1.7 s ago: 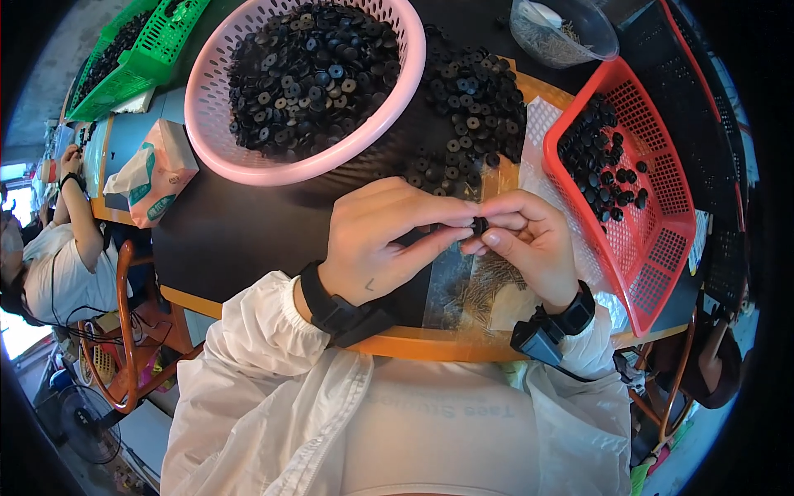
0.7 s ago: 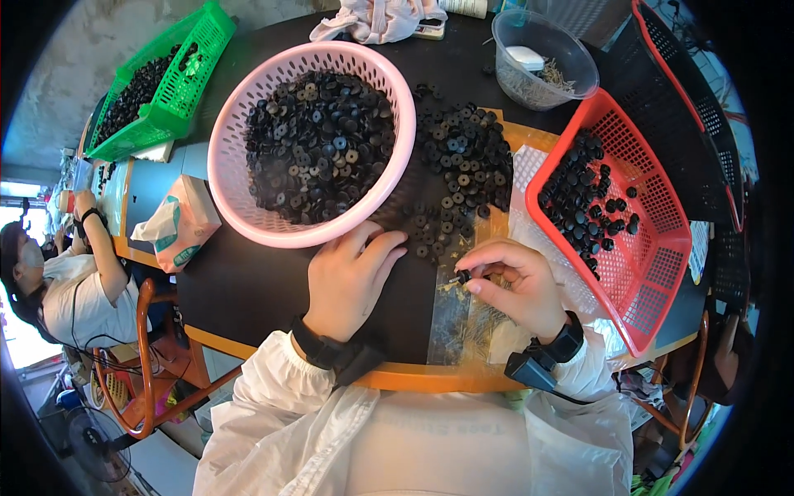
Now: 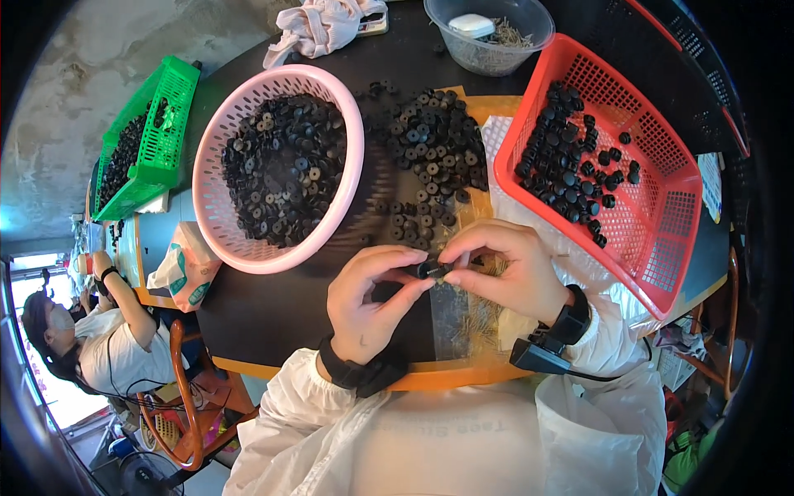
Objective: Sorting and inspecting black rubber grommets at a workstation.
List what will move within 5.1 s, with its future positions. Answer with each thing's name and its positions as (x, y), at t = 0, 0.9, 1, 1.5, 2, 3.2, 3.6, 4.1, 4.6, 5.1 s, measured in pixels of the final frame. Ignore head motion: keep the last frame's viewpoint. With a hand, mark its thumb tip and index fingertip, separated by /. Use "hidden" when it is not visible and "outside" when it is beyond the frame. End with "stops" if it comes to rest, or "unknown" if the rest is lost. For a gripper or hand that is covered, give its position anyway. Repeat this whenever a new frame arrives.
small black grommet cap: (443, 269) (440, 268) (440, 268) (439, 270) (440, 276) (446, 301) (447, 309) (448, 319) hidden hidden
round black grommet base: (427, 269) (430, 268) (430, 268) (429, 270) (432, 276) (443, 300) (443, 308) (443, 319) hidden hidden
left hand: (423, 284)/(408, 254) (432, 283)/(408, 229) (430, 284)/(406, 230) (432, 284)/(409, 233) (433, 288)/(407, 237) (438, 301)/(437, 258) (434, 316)/(454, 291) (449, 343)/(445, 303) (448, 328)/(449, 310) (389, 280)/(391, 268)
right hand: (450, 283)/(447, 259) (450, 276)/(446, 255) (450, 276)/(446, 255) (450, 276)/(444, 257) (451, 280)/(446, 262) (451, 308)/(456, 260) (454, 310)/(463, 281) (451, 338)/(458, 281) (446, 336)/(463, 301) (593, 243)/(592, 217)

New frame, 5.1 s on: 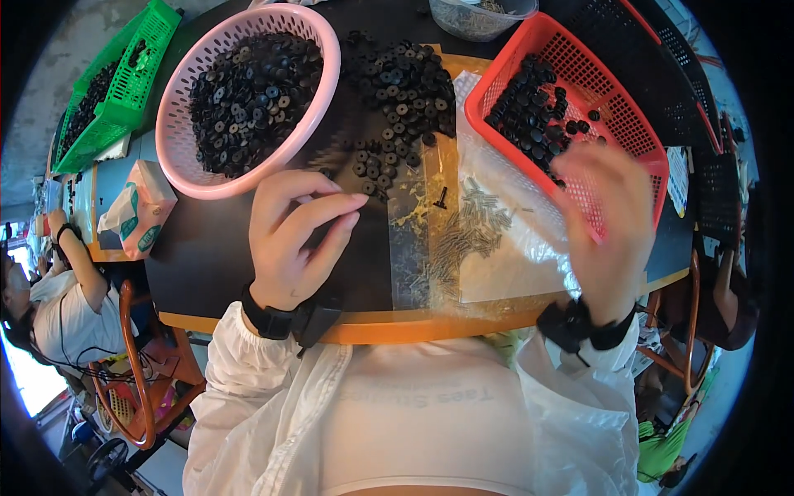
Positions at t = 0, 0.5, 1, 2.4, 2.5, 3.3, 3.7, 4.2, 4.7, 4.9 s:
small black grommet cap: hidden hidden hidden (412, 223) (413, 223) (414, 251) (431, 234) (440, 220) (434, 249) (437, 250)
pink round basket of grommets: (248, 100) (248, 100) (248, 100) (248, 100) (248, 100) (248, 100) (248, 100) (219, 86) (220, 92) (220, 92)
left hand: (351, 216)/(356, 197) (338, 205)/(341, 180) (366, 205)/(360, 184) (408, 238)/(404, 162) (408, 238)/(404, 162) (400, 258)/(394, 205) (371, 221)/(341, 143) (288, 176)/(293, 142) (346, 114)/(355, 87) (349, 120)/(348, 100)
right hand: (564, 192)/(566, 162) (466, 255)/(460, 242) (469, 239)/(469, 228) (445, 234)/(432, 217) (444, 234)/(431, 218) (427, 236)/(404, 213) (446, 235)/(425, 214) (454, 225)/(433, 209) (446, 247)/(424, 239) (448, 246)/(425, 238)

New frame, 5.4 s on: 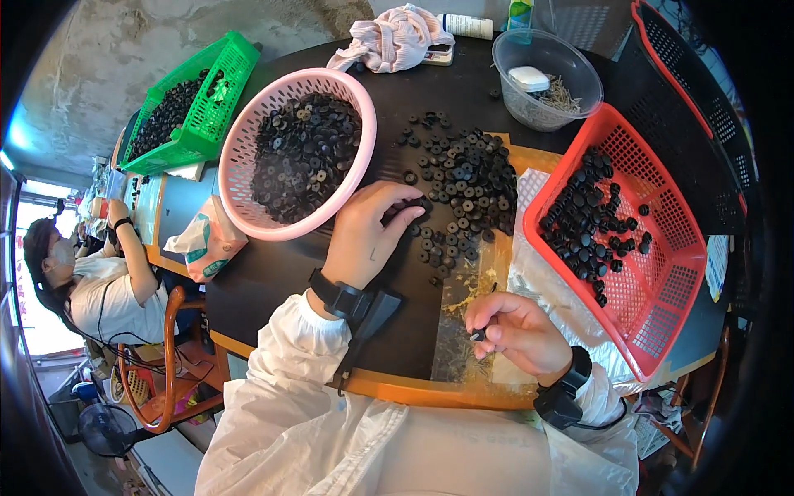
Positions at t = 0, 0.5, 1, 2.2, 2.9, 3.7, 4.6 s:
small black grommet cap: (479, 335) (478, 335) (486, 345) (495, 293) (489, 301) (488, 309) (480, 315)
round black grommet base: hidden hidden hidden (481, 290) (475, 301) (479, 308) (474, 312)
left hand: (417, 215)/(414, 196) (414, 213)/(416, 197) (423, 222)/(429, 200) (476, 303)/(483, 272) (469, 306)/(475, 283) (474, 320)/(474, 295) (475, 328)/(478, 292)
right hand: (489, 332)/(474, 323) (489, 334)/(474, 326) (495, 344)/(482, 336) (493, 307)/(502, 281) (486, 315)/(492, 294) (486, 320)/(492, 297) (482, 334)/(487, 294)

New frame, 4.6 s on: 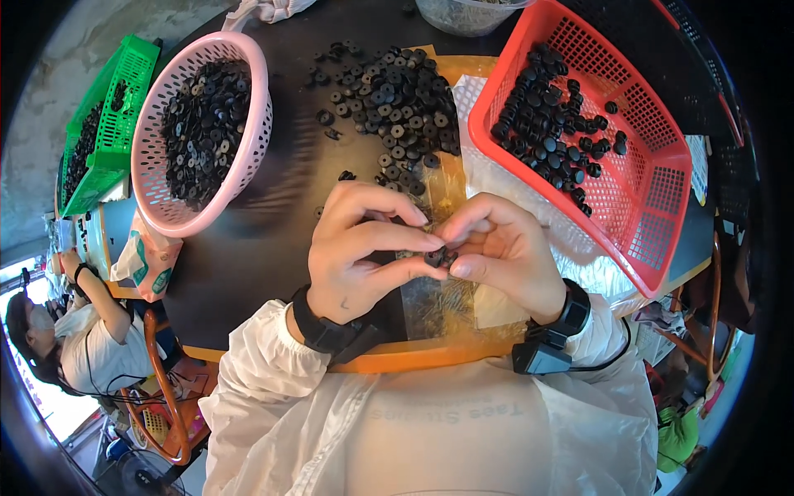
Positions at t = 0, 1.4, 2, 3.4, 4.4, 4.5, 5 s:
small black grommet cap: hidden hidden hidden (384, 220) (420, 262) (421, 261) (431, 273)
left hand: (440, 274)/(433, 232) (434, 276)/(443, 241) (333, 183)/(339, 172) (372, 249)/(371, 222) (416, 281)/(414, 245) (417, 282)/(416, 246) (427, 279)/(426, 219)
right hand: (451, 281)/(446, 230) (448, 276)/(463, 250) (476, 251)/(471, 237) (441, 242)/(439, 223) (436, 270)/(434, 259) (436, 270)/(434, 259) (437, 283)/(427, 263)

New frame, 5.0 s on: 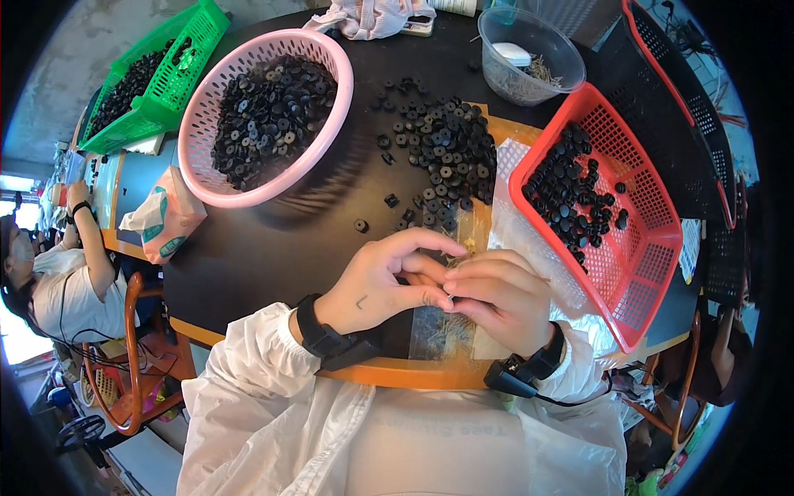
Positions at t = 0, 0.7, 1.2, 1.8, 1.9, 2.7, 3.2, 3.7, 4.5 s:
small black grommet cap: (449, 298) (455, 286) (468, 262) (465, 268) (465, 268) (463, 274) (461, 267) (460, 263) (462, 279)
round black grommet base: hidden hidden (448, 253) (451, 265) (451, 266) (454, 271) (452, 262) (453, 260) (457, 278)
left hand: (444, 302)/(453, 250) (371, 159)/(381, 127) (443, 268)/(457, 241) (443, 275)/(447, 248) (442, 277)/(446, 250) (446, 286)/(448, 256) (447, 279)/(450, 245) (447, 275)/(452, 243) (441, 281)/(470, 259)
right hand: (451, 308)/(449, 287) (452, 299)/(456, 273) (460, 275)/(467, 253) (461, 283)/(473, 259) (461, 281)/(474, 260) (463, 287)/(470, 266) (467, 285)/(470, 261) (469, 279)/(463, 263) (462, 292)/(477, 249)

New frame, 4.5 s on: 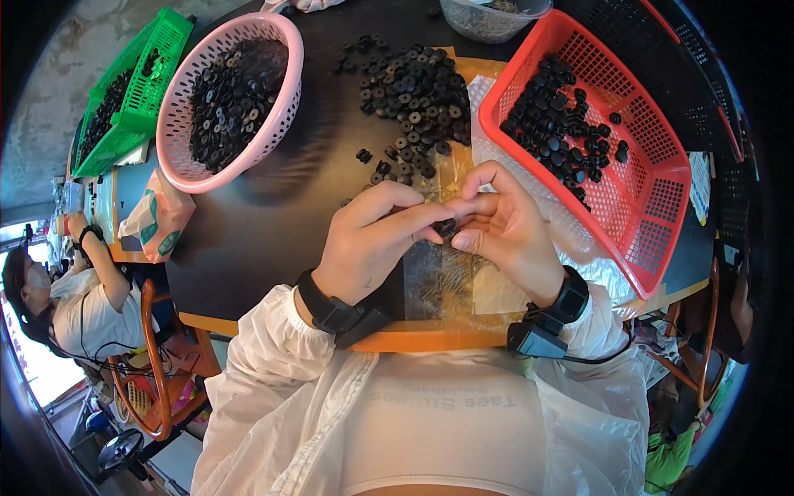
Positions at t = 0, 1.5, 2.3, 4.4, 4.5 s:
left hand: (428, 233)/(452, 204) (409, 259)/(409, 205) (383, 145)/(342, 95) (441, 134)/(361, 46) (437, 128)/(358, 46)
right hand: (450, 242)/(460, 194) (591, 218)/(606, 197) (503, 249)/(495, 218) (478, 292)/(480, 199) (477, 290)/(478, 201)

